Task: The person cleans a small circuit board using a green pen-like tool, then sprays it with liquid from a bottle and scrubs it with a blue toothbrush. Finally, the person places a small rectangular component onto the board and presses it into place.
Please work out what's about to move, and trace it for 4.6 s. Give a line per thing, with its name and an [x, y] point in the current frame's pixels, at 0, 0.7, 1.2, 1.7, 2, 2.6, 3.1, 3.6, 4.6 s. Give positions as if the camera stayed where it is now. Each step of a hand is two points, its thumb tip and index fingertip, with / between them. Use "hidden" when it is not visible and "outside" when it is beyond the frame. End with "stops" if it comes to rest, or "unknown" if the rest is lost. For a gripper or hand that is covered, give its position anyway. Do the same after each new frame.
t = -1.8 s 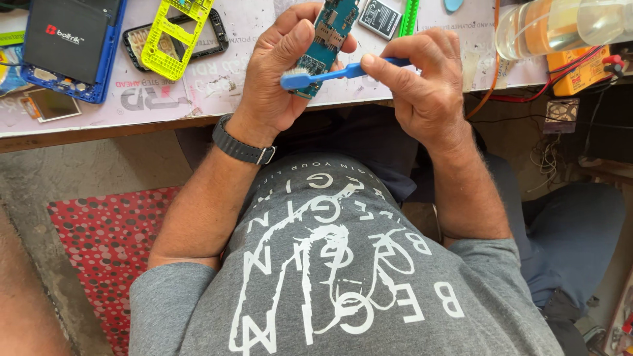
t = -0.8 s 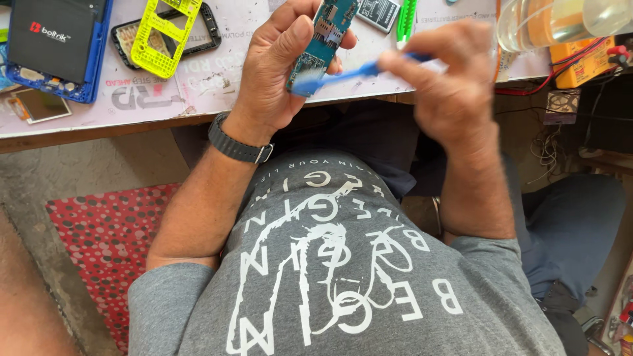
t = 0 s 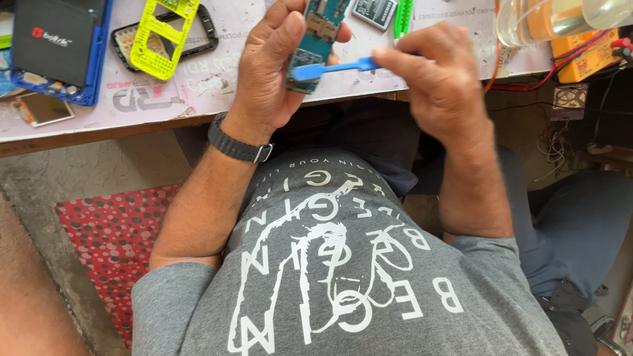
blue toothbrush: [366, 63] [364, 54] [362, 61] [363, 58] [367, 69] [380, 65] [407, 34] [374, 57] [427, 9]
left hand: [289, 22]/[320, 4] [290, 18]/[323, 9] [289, 19]/[324, 8] [290, 20]/[322, 9] [283, 16]/[320, 9] [283, 16]/[321, 6] [277, 13]/[318, 7] [278, 11]/[318, 3] [287, 15]/outside
right hand: [399, 64]/[378, 55] [387, 55]/[375, 44] [381, 67]/[377, 53] [387, 60]/[373, 49] [388, 68]/[374, 56] [392, 72]/[386, 58] [417, 46]/[422, 27] [393, 62]/[391, 48] [439, 25]/[440, 9]

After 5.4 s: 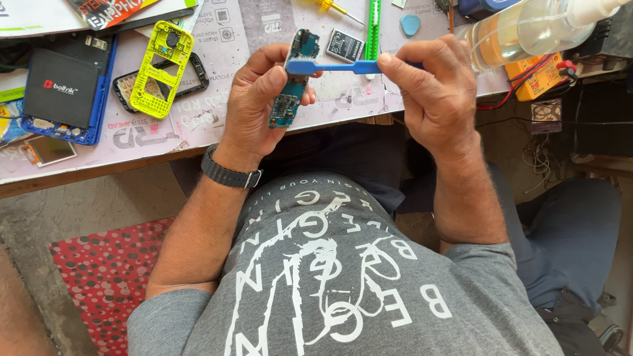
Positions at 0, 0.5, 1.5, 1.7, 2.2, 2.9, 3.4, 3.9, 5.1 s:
teal phone circuit board: [294, 79] [300, 76] [300, 77] [299, 77] [300, 86] [285, 76] [285, 75] [285, 77] [284, 70]
blue toothbrush: [364, 67] [386, 62] [392, 56] [394, 55] [391, 65] [329, 93] [340, 94] [335, 95] [424, 42]
left hand: [277, 74]/[298, 56] [298, 83]/[299, 58] [304, 82]/[299, 53] [304, 83]/[296, 53] [294, 75]/[299, 53] [261, 59]/[287, 47] [258, 58]/[285, 44] [261, 62]/[286, 46] [257, 58]/[285, 41]
right hand: [393, 64]/[387, 51] [409, 65]/[402, 53] [421, 67]/[407, 54] [423, 66]/[411, 54] [407, 76]/[400, 66] [344, 101]/[339, 90] [356, 104]/[351, 91] [352, 107]/[345, 95] [343, 60]/[339, 28]

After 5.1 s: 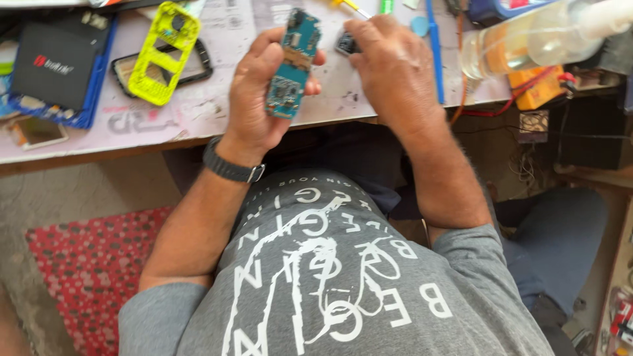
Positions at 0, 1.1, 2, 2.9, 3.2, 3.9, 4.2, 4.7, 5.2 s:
teal phone circuit board: [294, 64] [302, 61] [295, 65] [294, 69] [293, 70] [292, 72] [293, 72] [296, 73] [298, 77]
small rectangular metal shield: [410, 3] hidden [339, 82] [326, 92] [326, 92] [327, 91] [328, 90] [335, 86] [337, 98]
left hand: [268, 49]/[296, 35] [277, 51]/[303, 43] [266, 52]/[296, 57] [265, 56]/[296, 60] [264, 56]/[296, 60] [264, 58]/[295, 60] [264, 59]/[292, 58] [268, 53]/[295, 50] [291, 64]/[301, 55]
right hand: [351, 59]/[351, 26] [406, 2]/outside [342, 101]/[339, 72] [327, 94]/[328, 88] [323, 97]/[326, 89] [330, 93]/[336, 83] [332, 93]/[336, 72] [337, 94]/[342, 86] [340, 102]/[340, 87]

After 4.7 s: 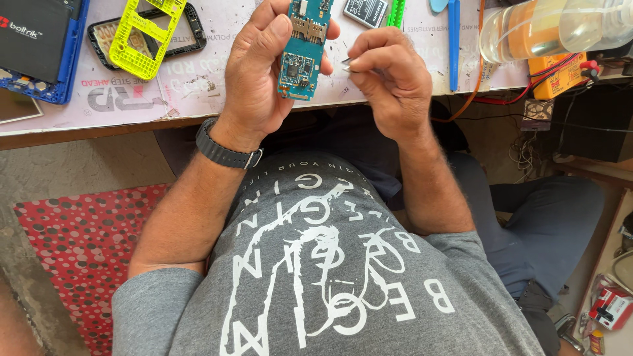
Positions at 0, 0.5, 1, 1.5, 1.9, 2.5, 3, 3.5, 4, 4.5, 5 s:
teal phone circuit board: [306, 44] [307, 49] [318, 49] [314, 47] [328, 55] [342, 58] [340, 61] stops
small rectangular metal shield: [348, 62] [351, 76] [345, 69] [344, 74] [365, 65] [335, 83] [336, 84] [337, 85] [336, 91] stops
left hand: [276, 17]/[306, 16] [300, 32]/[311, 22] [322, 46]/[323, 32] [334, 57]/[323, 37] [321, 46]/[334, 38] [318, 83]/[349, 32] [324, 98]/[347, 31] [328, 96]/[344, 32] [326, 102]/[341, 28] [325, 102]/[336, 32] [325, 107]/[337, 34]
right hand: [349, 71]/[356, 63] [353, 81]/[356, 64] [353, 70]/[358, 57] [350, 86]/[353, 62] [365, 70]/[369, 50] [342, 86]/[345, 68] [345, 86]/[347, 68] [348, 89]/[349, 71] [348, 94]/[344, 72] [346, 96]/[344, 74] [345, 100]/[343, 78]

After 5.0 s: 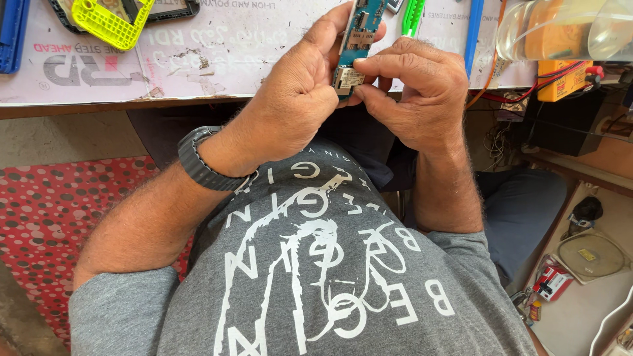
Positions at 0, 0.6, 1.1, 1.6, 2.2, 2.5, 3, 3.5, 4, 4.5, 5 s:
teal phone circuit board: [358, 44] [360, 45] [353, 60] [356, 59] [353, 86] [353, 91] [352, 95] [349, 90] [351, 91] [349, 92] [345, 93]
small rectangular metal shield: [347, 80] [346, 83] [349, 85] [346, 89] [341, 114] [340, 117] [338, 119] [335, 119] [336, 118] [335, 121] [331, 122]
left hand: [335, 93]/[359, 9] [340, 95]/[359, 12] [337, 85]/[364, 22] [337, 96]/[362, 27] [326, 124]/[357, 71] [325, 125]/[358, 79] [323, 128]/[356, 81] [312, 142]/[346, 70] [326, 130]/[353, 80] [323, 131]/[351, 84] [309, 140]/[350, 83]
right hand: [356, 87]/[360, 62] [355, 88]/[360, 66] [355, 91]/[359, 70] [358, 97]/[361, 74] [347, 118]/[359, 106] [346, 120]/[358, 112] [345, 121]/[356, 112] [345, 123]/[355, 110] [344, 121]/[354, 109] [341, 123]/[352, 113] [340, 125]/[351, 115]

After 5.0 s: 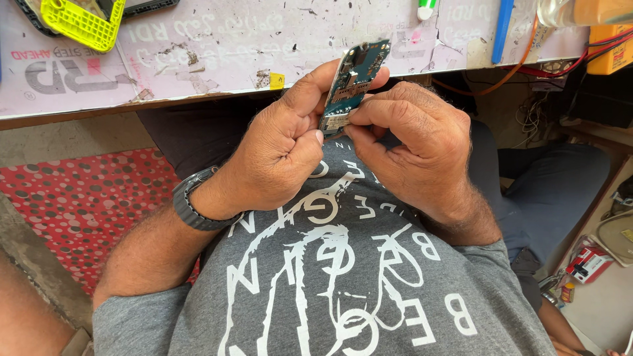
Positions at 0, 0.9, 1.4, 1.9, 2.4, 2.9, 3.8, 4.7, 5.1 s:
teal phone circuit board: [351, 86] [348, 88] [340, 89] [341, 90] [341, 92] [343, 92] [341, 98] [336, 92] [334, 94]
left hand: [311, 142]/[357, 74] [323, 127]/[354, 80] [319, 128]/[345, 79] [320, 134]/[345, 78] [312, 141]/[347, 80] [305, 153]/[347, 79] [319, 136]/[345, 88] [317, 132]/[343, 84] [321, 130]/[341, 83]
right hand: [347, 122]/[358, 113] [341, 123]/[353, 112] [339, 126]/[350, 113] [340, 125]/[349, 115] [340, 127]/[351, 117] [341, 125]/[350, 113] [336, 127]/[344, 115] [336, 126]/[347, 114] [345, 127]/[361, 116]

